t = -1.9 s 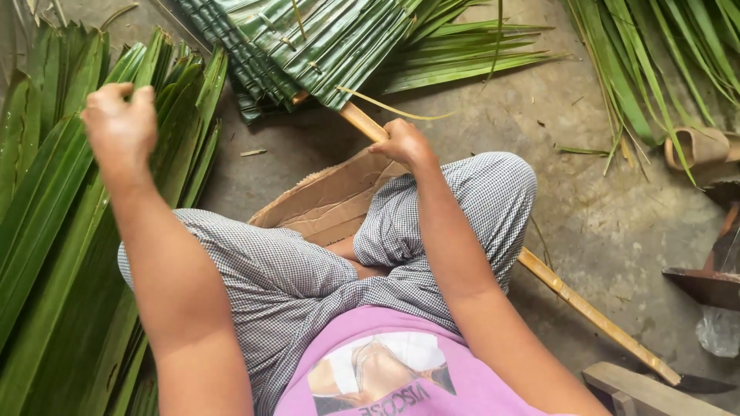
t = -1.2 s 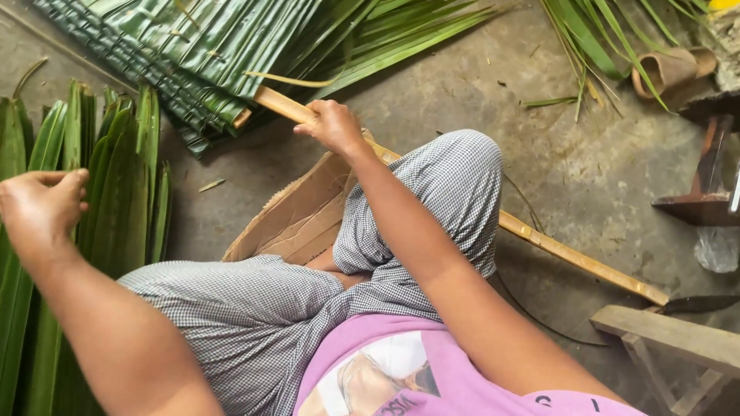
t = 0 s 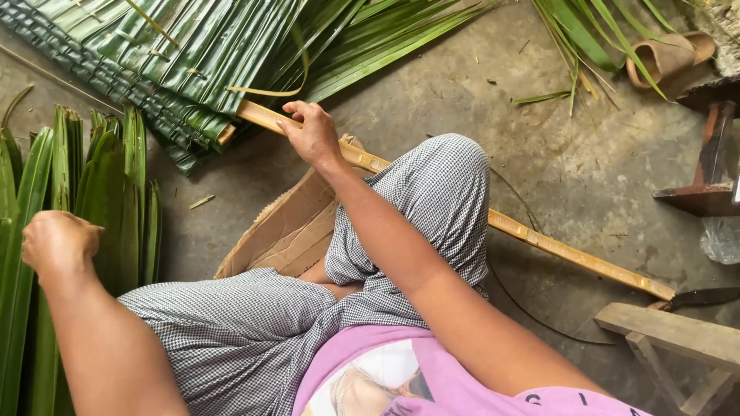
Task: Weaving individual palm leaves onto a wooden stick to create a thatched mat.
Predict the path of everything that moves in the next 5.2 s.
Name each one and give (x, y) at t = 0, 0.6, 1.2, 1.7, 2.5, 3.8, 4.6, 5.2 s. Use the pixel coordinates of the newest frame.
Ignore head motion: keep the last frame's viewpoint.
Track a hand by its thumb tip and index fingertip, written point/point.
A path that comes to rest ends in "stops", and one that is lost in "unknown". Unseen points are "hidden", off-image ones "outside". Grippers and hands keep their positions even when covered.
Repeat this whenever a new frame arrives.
wooden stick with partly woven thatch: (224, 90) (185, 99) stops
pair of long palm leaves: hidden hidden hidden (28, 321) (15, 240) (215, 209) (223, 216) (223, 216)
stack of finished thatch panels: (133, 90) (133, 90) (133, 90) (133, 90) (133, 90) (133, 90) (141, 116) (131, 113)
left hand: (91, 235)/(84, 237) (73, 202)/(58, 187) (109, 237)/(64, 220) (91, 236)/(87, 227) (140, 169)/(150, 170) (199, 161)/(209, 174) (180, 168)/(207, 178) (184, 178)/(210, 178)
right hand: (281, 125)/(285, 110) (288, 123)/(286, 112) (290, 123)/(289, 115) (289, 122)/(288, 114) (293, 118)/(290, 111) (315, 102)/(364, 105) (191, 106)/(223, 145) (171, 125)/(206, 128)

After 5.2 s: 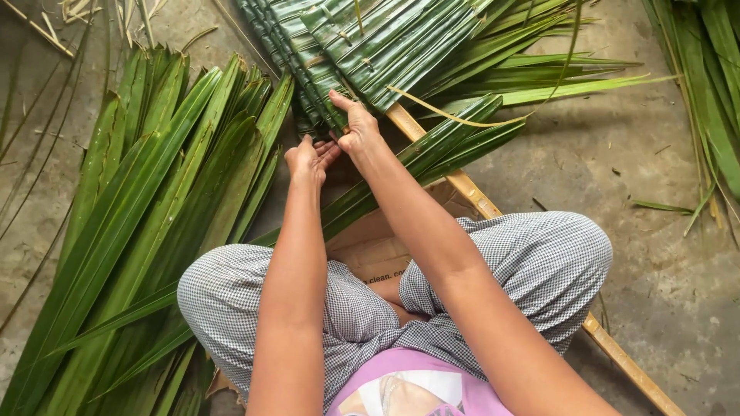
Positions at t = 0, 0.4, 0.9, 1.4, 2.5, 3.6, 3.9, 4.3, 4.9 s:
pair of long palm leaves: (361, 199) (361, 199) (361, 199) (351, 165) (386, 152) (396, 142) (398, 141) (400, 138) (380, 115)
stack of finished thatch panels: (303, 67) (297, 62) (285, 47) (290, 45) stops
left hand: (300, 134)/(319, 143) (294, 127)/(309, 135) (283, 110)/(300, 115) (346, 142)/(335, 141) (361, 139)/(365, 135) (371, 136)/(376, 115) (372, 136)/(377, 114) (369, 129)/(375, 104) (391, 135)/(403, 100)
right hand: (327, 89)/(345, 101) (315, 83)/(335, 96) (308, 64)/(307, 72) (400, 149)/(402, 143) (440, 105)/(436, 102) (411, 116)/(419, 110) (415, 109)/(419, 111) (420, 104)/(419, 106) (477, 70)/(477, 75)

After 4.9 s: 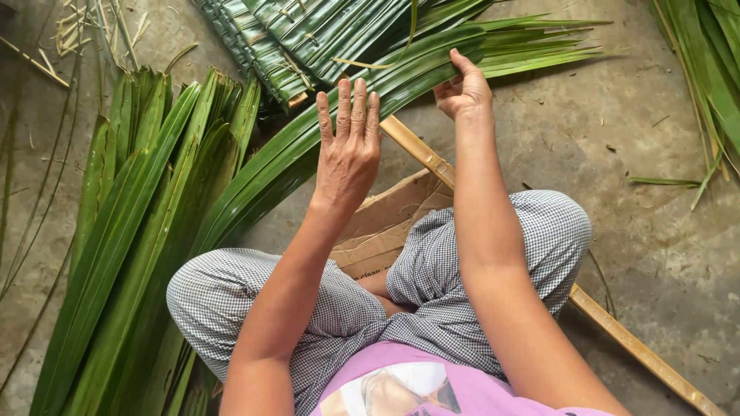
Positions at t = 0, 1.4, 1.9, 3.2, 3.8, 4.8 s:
left hand: (368, 130)/(373, 93) (341, 141)/(342, 104) (350, 135)/(346, 101) (345, 130)/(346, 98) (351, 131)/(348, 101) (352, 131)/(348, 101)
right hand: (457, 51)/(458, 56) (393, 60)/(395, 60) (394, 54)/(397, 54) (366, 70)/(370, 75) stops

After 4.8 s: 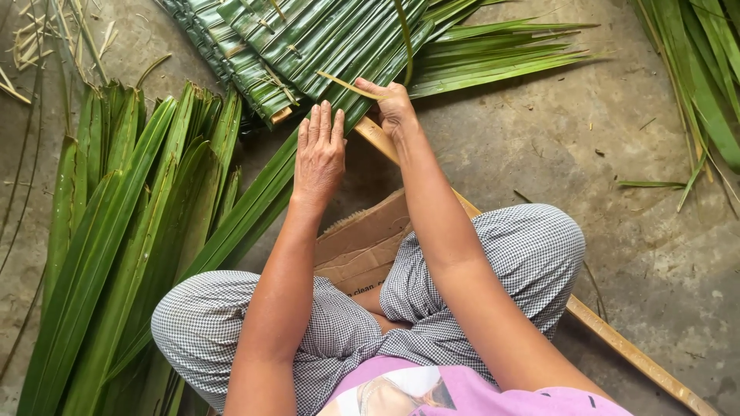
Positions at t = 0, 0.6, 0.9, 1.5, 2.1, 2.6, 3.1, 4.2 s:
pair of long palm leaves: (332, 119) (332, 120) (331, 120) (329, 119) (329, 124) (331, 126) (332, 125) (353, 118)
left hand: (344, 139)/(339, 109) (343, 142)/(338, 110) (343, 142)/(338, 110) (314, 130)/(310, 128) (316, 134)/(311, 143) (320, 124)/(305, 112) (318, 128)/(310, 129) (334, 115)/(336, 125)
right hand: (356, 77)/(361, 80) (355, 79)/(362, 84) (357, 78)/(363, 88) (354, 83)/(360, 87) (345, 90)/(354, 95) (347, 90)/(357, 97) (351, 91)/(359, 96) (356, 103)/(363, 103)

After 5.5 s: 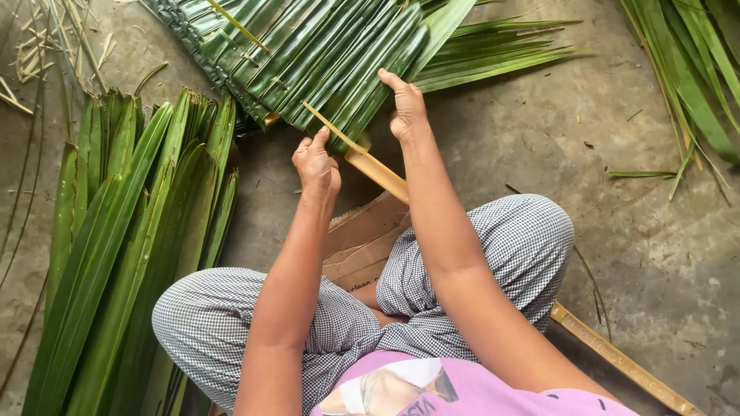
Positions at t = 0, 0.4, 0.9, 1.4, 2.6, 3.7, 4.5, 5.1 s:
pair of long palm leaves: (379, 92) (380, 87) (386, 78) (395, 84) (376, 79) (378, 85) stops
thin stitching strip: (364, 149) (364, 149) (364, 149) (364, 149) (364, 149) (364, 149) (368, 105) (474, 176)
left hand: (322, 131)/(319, 137) (322, 129)/(321, 137) (321, 129)/(322, 136) (299, 137)/(309, 134) (302, 120)/(310, 130) (263, 102)/(244, 91) (270, 80)/(267, 70) (304, 111)/(304, 111)
right hand: (384, 74)/(382, 74) (371, 66)/(378, 80) (373, 73)/(370, 79) (369, 85)/(375, 93) (353, 70)/(355, 75) (319, 105)/(336, 112) (327, 107)/(326, 109) (321, 98)/(330, 110)

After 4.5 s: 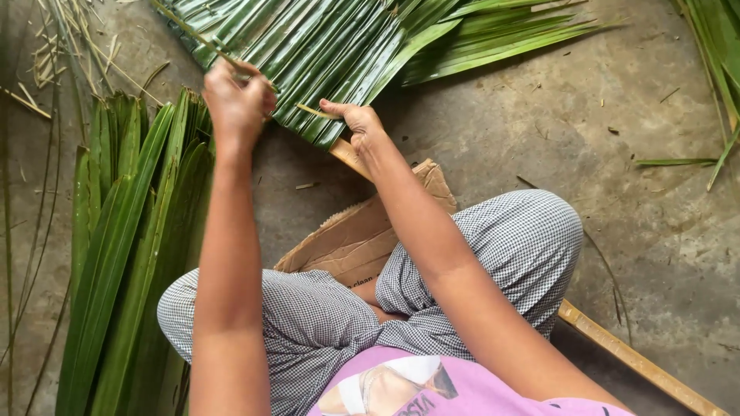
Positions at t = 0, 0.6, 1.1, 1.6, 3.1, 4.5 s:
wooden stick with partly woven thatch: (308, 106) (311, 107) (319, 103) (326, 94) (325, 86) (314, 101)
pair of long palm leaves: (377, 79) (377, 78) (381, 77) (380, 68) (393, 58) (373, 67)
thin stitching strip: (330, 116) (461, 181) (481, 153) (479, 167) (497, 118) (508, 129)
left hand: (261, 81)/(257, 71) (297, 111)/(297, 111) (308, 107)/(308, 108) (308, 88)/(307, 90) (316, 129)/(316, 123) (328, 134)/(332, 124)
right hand: (323, 104)/(324, 106) (317, 95)/(329, 106) (308, 98)/(327, 102) (336, 89)/(334, 89) (331, 77)/(347, 79) (321, 91)/(340, 92)

